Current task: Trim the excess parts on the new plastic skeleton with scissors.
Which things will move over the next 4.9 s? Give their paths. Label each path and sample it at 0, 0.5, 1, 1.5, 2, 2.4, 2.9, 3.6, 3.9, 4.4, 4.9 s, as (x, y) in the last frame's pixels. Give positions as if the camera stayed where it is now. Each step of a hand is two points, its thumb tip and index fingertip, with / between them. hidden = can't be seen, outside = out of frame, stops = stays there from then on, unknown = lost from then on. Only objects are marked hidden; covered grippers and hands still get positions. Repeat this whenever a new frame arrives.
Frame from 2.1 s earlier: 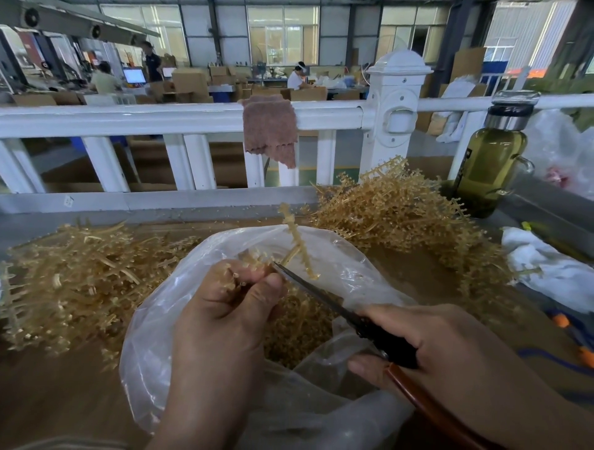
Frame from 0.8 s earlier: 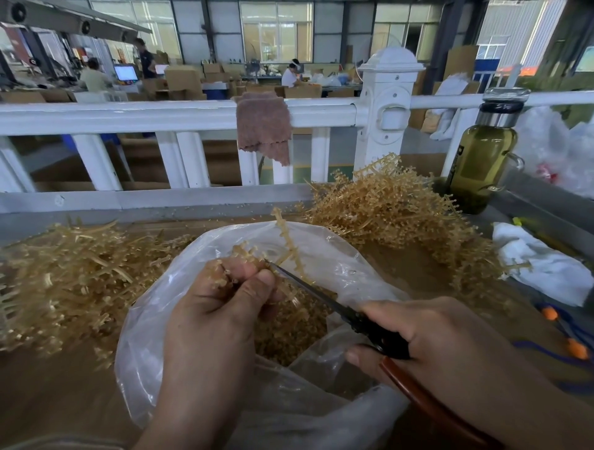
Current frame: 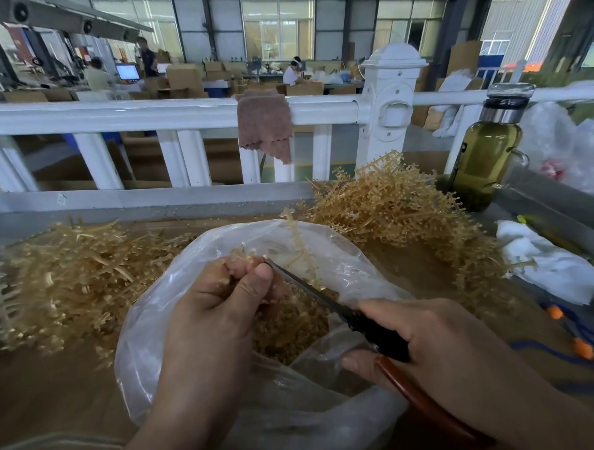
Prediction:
amber branched plastic skeleton: (290, 262) (291, 267) (293, 268) (289, 269) (301, 273) (302, 275) (301, 284) (297, 290) stops
left hand: (265, 268)/(273, 280) (268, 270)/(275, 288) (267, 273)/(278, 284) (260, 265)/(265, 277) (272, 268)/(279, 283) (273, 269)/(286, 282) (272, 275)/(289, 294) (259, 265)/(275, 270) (256, 263)/(273, 273) (262, 266)/(281, 281) (264, 266)/(280, 279)
right hand: (350, 360)/(359, 332) (353, 354)/(362, 337) (344, 359)/(376, 351) (342, 359)/(372, 345) (350, 356)/(358, 328) (350, 356)/(362, 338) (347, 359)/(377, 357) (351, 361)/(367, 340) (348, 362)/(364, 336) (345, 367)/(341, 323) (339, 356)/(351, 324)

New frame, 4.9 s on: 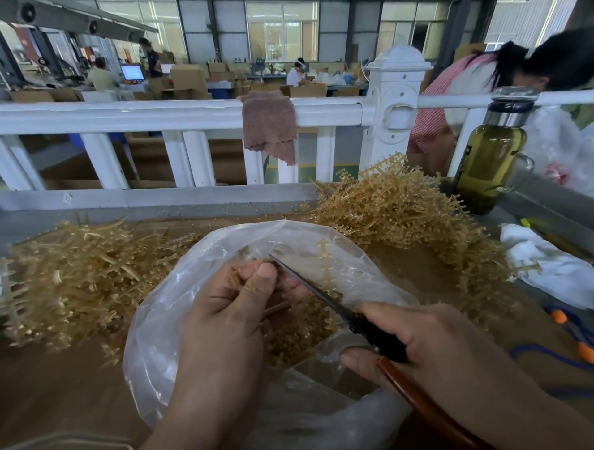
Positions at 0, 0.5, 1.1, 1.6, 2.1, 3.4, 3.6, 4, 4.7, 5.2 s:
scissors with red-brown handles: (366, 328) (367, 332) (366, 334) (392, 295) (431, 272) (369, 333) (376, 327) (375, 331) (373, 329) (372, 327)
amber branched plastic skeleton: (304, 294) (305, 297) (304, 300) (314, 300) (357, 306) (266, 236) stops
left hand: (270, 267)/(285, 281) (272, 269)/(285, 282) (268, 265)/(285, 282) (269, 265)/(290, 269) (350, 302)/(349, 306) (257, 262)/(257, 264) (281, 268)/(256, 267) (257, 266)/(247, 267) (252, 263)/(244, 264) (256, 258)/(251, 265)
right hand: (343, 358)/(355, 326) (340, 356)/(374, 354) (342, 359)/(366, 349) (374, 326)/(359, 277) (394, 291)/(395, 258) (356, 358)/(339, 318) (358, 362)/(342, 315) (364, 374)/(344, 324) (358, 368)/(348, 314) (355, 357)/(349, 316)

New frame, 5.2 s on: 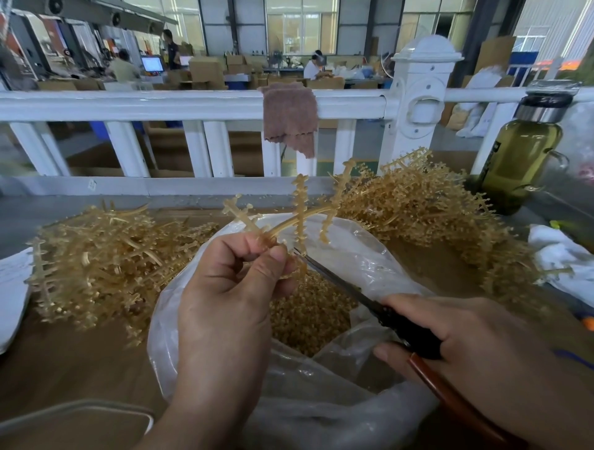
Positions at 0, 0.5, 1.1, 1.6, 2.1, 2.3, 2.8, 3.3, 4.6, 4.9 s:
amber branched plastic skeleton: (291, 222) (291, 221) (283, 229) (298, 227) (289, 226) (289, 226) (297, 233) (298, 237) (306, 239) (305, 242)
left hand: (282, 248)/(278, 254) (281, 251)/(276, 253) (274, 252)/(270, 261) (293, 260)/(286, 267) (286, 256)/(282, 264) (287, 257)/(282, 265) (294, 265)/(288, 268) (296, 266)/(289, 275) (306, 271)/(299, 275) (304, 274)/(297, 278)
right hand: (380, 352)/(371, 311) (379, 348)/(389, 332) (375, 351)/(392, 342) (376, 353)/(387, 332) (374, 358)/(383, 334) (375, 357)/(381, 334) (374, 357)/(381, 331) (377, 356)/(401, 353) (377, 351)/(405, 353) (379, 356)/(390, 348)

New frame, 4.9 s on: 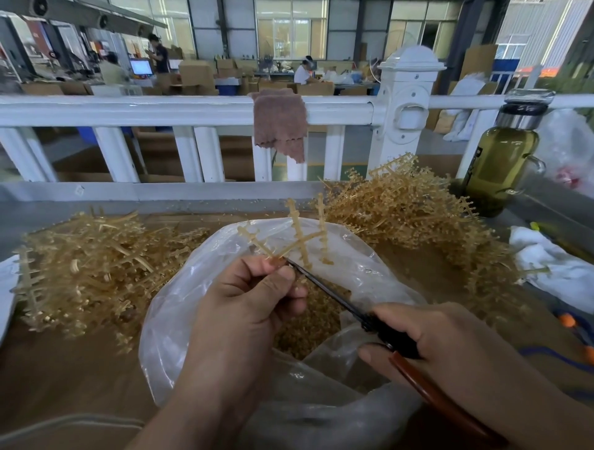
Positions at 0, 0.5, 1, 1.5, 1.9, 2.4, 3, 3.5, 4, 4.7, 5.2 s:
amber branched plastic skeleton: (292, 244) (296, 252) (301, 250) (299, 258) (294, 259) (301, 259) (296, 252) (301, 259) (301, 262) (301, 271) (311, 264)
left hand: (292, 275)/(285, 279) (302, 282)/(286, 272) (283, 264)/(286, 269) (283, 266)/(285, 281) (282, 266)/(285, 280) (279, 264)/(280, 275) (282, 265)/(284, 275) (285, 267)/(288, 281) (286, 269)/(287, 284) (269, 258)/(286, 274) (287, 257)/(281, 270)
right hand: (364, 352)/(376, 345) (362, 351)/(365, 330) (359, 345)/(366, 323) (367, 357)/(364, 326) (361, 356)/(375, 338) (367, 353)/(373, 332) (354, 351)/(367, 329) (358, 351)/(385, 345) (356, 350)/(382, 350) (363, 357)/(386, 357) (374, 354)/(391, 338)

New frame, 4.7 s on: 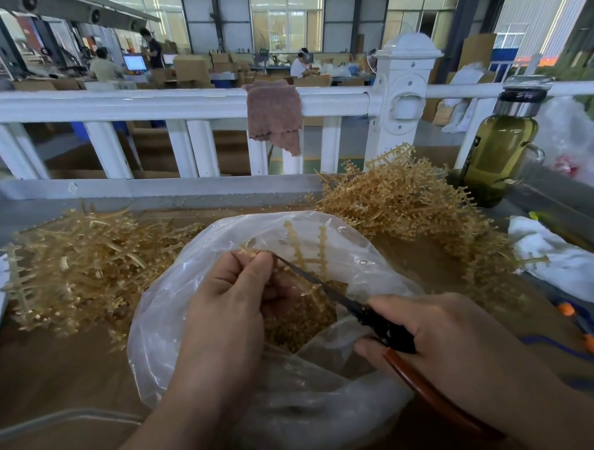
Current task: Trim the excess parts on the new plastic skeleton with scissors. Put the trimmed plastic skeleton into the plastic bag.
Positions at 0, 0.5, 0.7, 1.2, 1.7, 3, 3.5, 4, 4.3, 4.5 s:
amber branched plastic skeleton: (295, 264) (305, 257) (309, 256) (307, 253) (310, 257) (316, 265) (317, 264) (313, 267) (323, 272) (325, 271)
left hand: (262, 252)/(280, 268) (280, 250)/(273, 264) (277, 250)/(273, 260) (273, 251)/(274, 262) (274, 254)/(274, 265) (277, 250)/(279, 263) (271, 253)/(284, 262) (268, 253)/(282, 264) (278, 259)/(291, 269) (289, 256)/(294, 269)
right hand: (359, 351)/(383, 350) (369, 347)/(388, 331) (366, 350)/(382, 333) (362, 345)/(373, 328) (364, 340)/(380, 337) (363, 347)/(372, 333) (359, 339)/(369, 328) (351, 348)/(370, 336) (350, 343)/(367, 330) (348, 340)/(370, 329)

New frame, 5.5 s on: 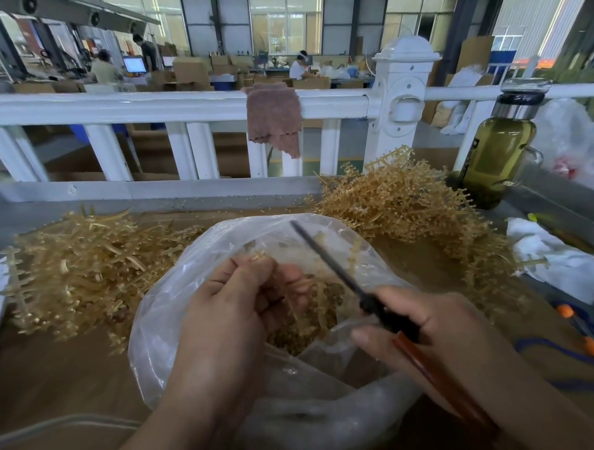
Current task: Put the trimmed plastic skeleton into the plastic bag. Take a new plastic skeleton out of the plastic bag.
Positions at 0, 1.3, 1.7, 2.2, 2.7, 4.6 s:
scissors with red-brown handles: (381, 313) (393, 289) (395, 313) (393, 333) (397, 347) (402, 349)
tangled bunch of amber plastic skeletons: hidden hidden hidden (491, 248) (491, 248) (536, 148)
left hand: (264, 258)/(289, 266) (246, 235)/(247, 228) (275, 261)/(278, 265) (318, 305)/(316, 290) (318, 303)/(315, 290) (321, 305)/(320, 302)
right hand: (358, 336)/(362, 320) (369, 308)/(353, 268) (385, 342)/(381, 309) (401, 350)/(384, 322) (413, 336)/(415, 322) (569, 113)/outside

